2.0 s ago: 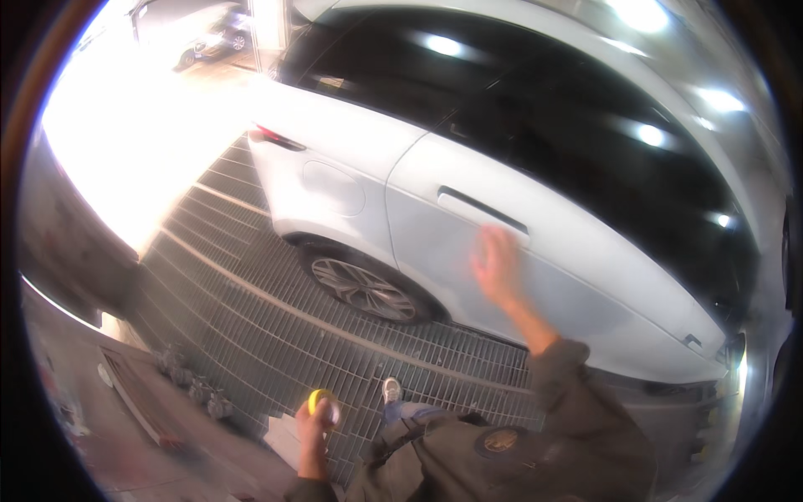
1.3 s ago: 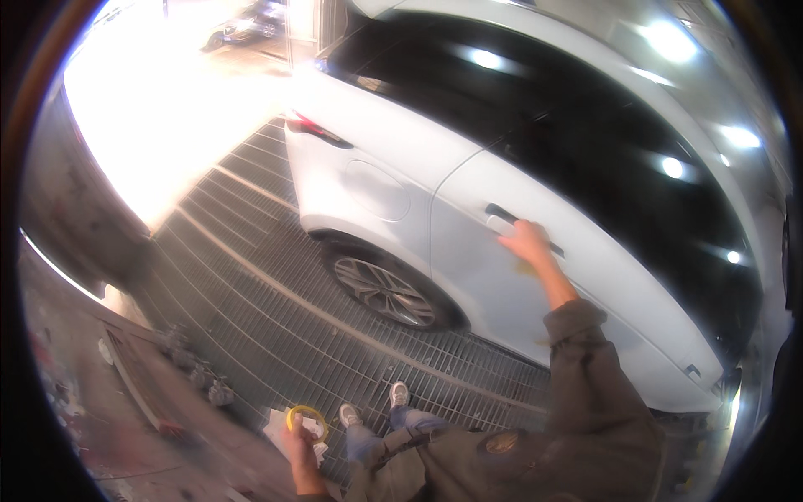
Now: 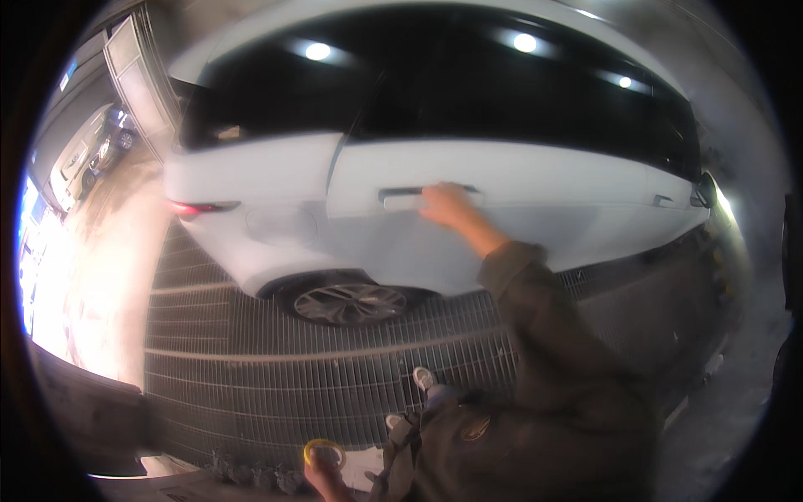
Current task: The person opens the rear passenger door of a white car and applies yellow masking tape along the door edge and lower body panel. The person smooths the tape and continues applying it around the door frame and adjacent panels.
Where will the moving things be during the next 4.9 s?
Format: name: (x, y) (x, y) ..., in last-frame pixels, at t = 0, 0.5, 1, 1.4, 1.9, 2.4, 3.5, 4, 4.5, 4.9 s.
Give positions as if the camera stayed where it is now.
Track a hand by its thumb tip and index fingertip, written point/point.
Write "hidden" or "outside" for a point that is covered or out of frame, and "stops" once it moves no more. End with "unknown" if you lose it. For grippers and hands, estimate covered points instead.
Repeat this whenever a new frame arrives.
yellow masking tape roll: (324, 454) (327, 431) (331, 425) (336, 433) (333, 444) (328, 436) (332, 250) (334, 244) (332, 296) (379, 400)
white rear passenger car door: (483, 163) (478, 161) (479, 159) (483, 162) (488, 158) (493, 192) (485, 183) (483, 184) (492, 207) (529, 265)
left hand: (307, 452)/(316, 447) (311, 426)/(319, 424) (317, 417)/(323, 417) (324, 427)/(329, 427) (320, 440)/(324, 438) (319, 427)/(322, 428) (340, 261)/(340, 256) (340, 253)/(341, 248) (339, 309)/(344, 297) (376, 421)/(388, 410)
right hand: (423, 210)/(429, 201) (425, 206)/(429, 196) (417, 208)/(424, 199) (418, 207)/(424, 196) (427, 210)/(431, 201) (455, 253)/(459, 243) (431, 234)/(436, 228) (432, 230)/(439, 221) (445, 277)/(451, 269) (506, 365)/(505, 357)

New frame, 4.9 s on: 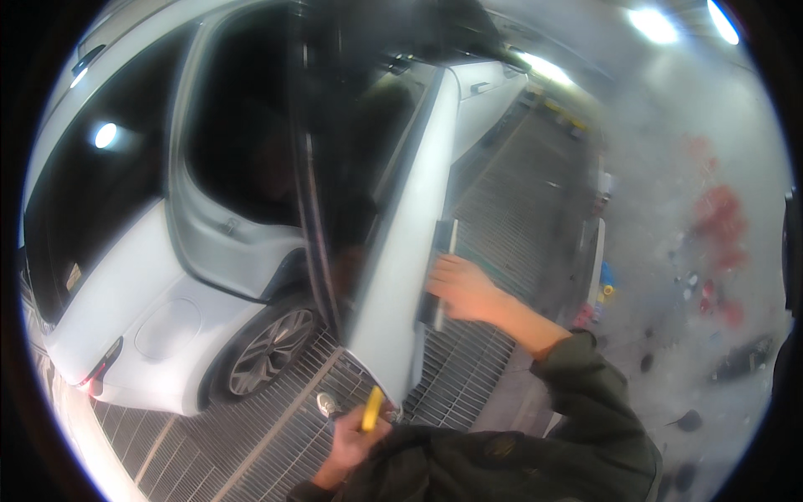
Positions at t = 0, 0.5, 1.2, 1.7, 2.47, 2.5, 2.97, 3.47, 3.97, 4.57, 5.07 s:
yellow masking tape roll: (373, 409) (397, 403) (393, 403) (387, 401) (362, 389) (362, 388) (361, 367) (360, 388) (326, 387) (321, 396) (371, 383)
white rear passenger car door: (399, 207) (502, 191) (536, 198) (513, 206) (486, 188) (486, 188) (492, 188) (551, 195) (531, 187) (530, 179) (545, 178)
left hand: (388, 427)/(387, 410) (407, 420)/(407, 415) (411, 417)/(400, 411) (400, 412)/(397, 413) (372, 397)/(372, 398) (372, 396)/(371, 398) (371, 372)/(370, 375) (369, 391)/(369, 395) (327, 385)/(329, 391) (327, 394)/(330, 400) (367, 397)/(367, 393)
right hand: (444, 299)/(438, 293) (575, 294)/(569, 287) (603, 283)/(601, 271) (589, 303)/(588, 289) (612, 329)/(637, 293) (603, 336)/(637, 294) (588, 334)/(608, 316) (655, 302)/(658, 302) (652, 267)/(656, 274) (668, 248)/(675, 248) (572, 296)/(565, 289)

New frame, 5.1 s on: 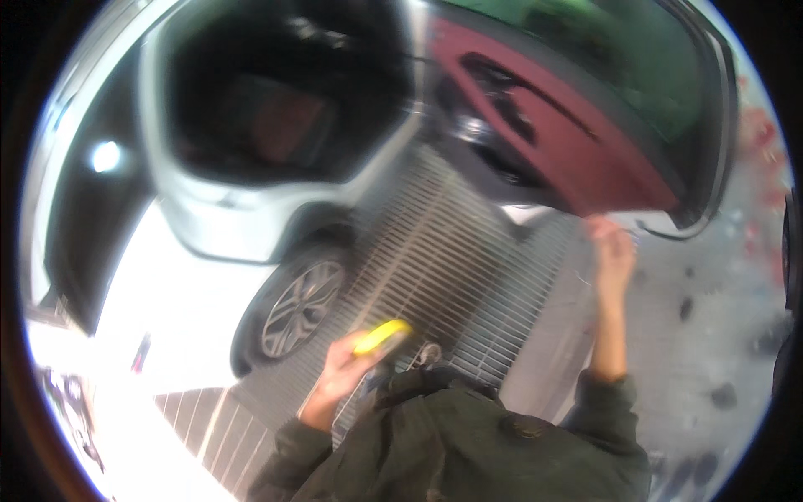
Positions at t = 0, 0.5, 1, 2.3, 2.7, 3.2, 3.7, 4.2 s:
yellow masking tape roll: (381, 338) (359, 325) (327, 316) (261, 299) (264, 281) (254, 250) (234, 217) (249, 212)
left hand: (377, 353)/(378, 350) (358, 345)/(326, 309) (351, 346)/(305, 302) (280, 317)/(250, 287) (294, 302)/(248, 272) (280, 264)/(239, 244) (257, 223)/(218, 219) (275, 193)/(233, 236)
right hand: (603, 228)/(595, 221) (374, 317)/(358, 326) (332, 334)/(321, 332) (283, 311)/(269, 307) (281, 288)/(268, 289) (272, 256)/(260, 257) (250, 210)/(239, 218) (260, 190)/(257, 206)

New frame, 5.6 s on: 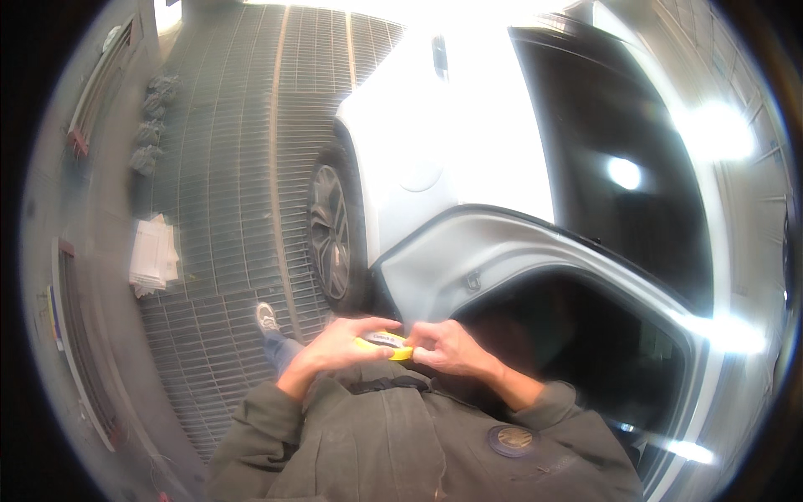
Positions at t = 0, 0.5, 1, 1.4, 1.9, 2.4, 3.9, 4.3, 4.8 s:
yellow masking tape roll: (388, 345) (409, 310) (419, 320) (428, 327) (421, 322) (419, 323) (427, 325) (435, 329) (433, 304)
white oval fuel flap: (419, 161) (419, 161) (419, 161) (420, 147) (414, 149) (396, 147) (377, 163) (405, 142) (421, 150)
left hand: (390, 353)/(395, 326) (380, 307)/(379, 291) (393, 237)/(393, 225) (407, 132)/(405, 108) (392, 121)/(400, 100) (359, 114)/(363, 98) (374, 165)/(372, 173) (405, 141)/(396, 141) (391, 277)/(396, 272)
right hand: (413, 353)/(408, 341) (416, 335)/(420, 322) (420, 339)/(426, 330) (429, 343)/(433, 339) (421, 339)/(426, 334) (419, 339)/(423, 333) (430, 335)/(434, 330) (436, 339)/(438, 334) (438, 315)/(441, 309)

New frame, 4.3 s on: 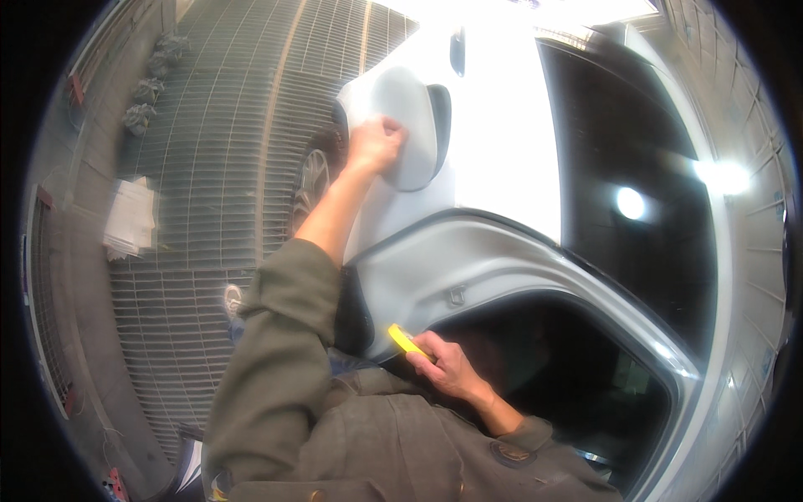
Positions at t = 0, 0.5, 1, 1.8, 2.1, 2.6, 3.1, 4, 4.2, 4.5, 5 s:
yellow masking tape roll: (409, 343) (410, 315) (409, 293) (398, 294) (396, 301) (392, 302) (391, 300) (470, 277) (476, 248) (449, 233) (433, 223)
white oval fuel flap: (404, 129) (421, 140) stops
left hand: (405, 129)/(394, 128) (368, 278)/(374, 273) (392, 303)/(388, 288) (379, 305)/(381, 304) (374, 313)/(375, 312) (370, 311)/(372, 312) (370, 311)/(369, 313) (353, 286)/(353, 288) (353, 282)/(349, 284) (361, 278)/(354, 280) (363, 272)/(358, 277)
right hand: (409, 354)/(412, 348) (415, 328)/(419, 321) (405, 316)/(412, 300) (389, 319)/(398, 301) (389, 330)/(393, 311) (386, 327)/(393, 309) (381, 329)/(386, 311) (457, 283)/(465, 279) (463, 254)/(476, 258) (436, 231)/(461, 240) (417, 213)/(444, 223)

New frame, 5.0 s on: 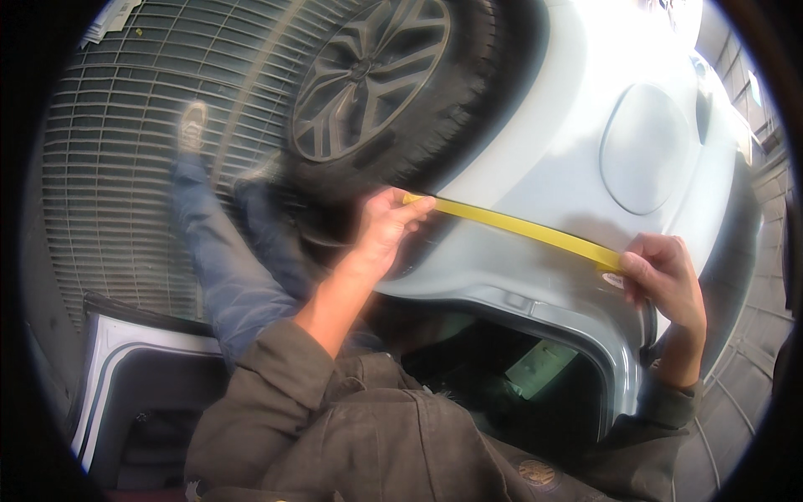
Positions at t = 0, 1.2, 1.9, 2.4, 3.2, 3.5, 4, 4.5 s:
yellow masking tape roll: (620, 272) (618, 288) (622, 282) (622, 281) (700, 301) stops
left hand: (431, 201)/(418, 200) (421, 201)/(414, 197) (440, 237)/(467, 214) (452, 243)/(483, 220) (454, 250)/(485, 223) (466, 256)/(494, 234) (463, 256)/(500, 226) (476, 258)/(513, 230)
right hand: (626, 258)/(617, 271) (618, 260)/(622, 280) (611, 269)/(620, 288) (612, 275)/(613, 282) (696, 297)/(695, 305) (691, 305)/(694, 311) (688, 298)/(692, 302) (689, 294)/(693, 303)

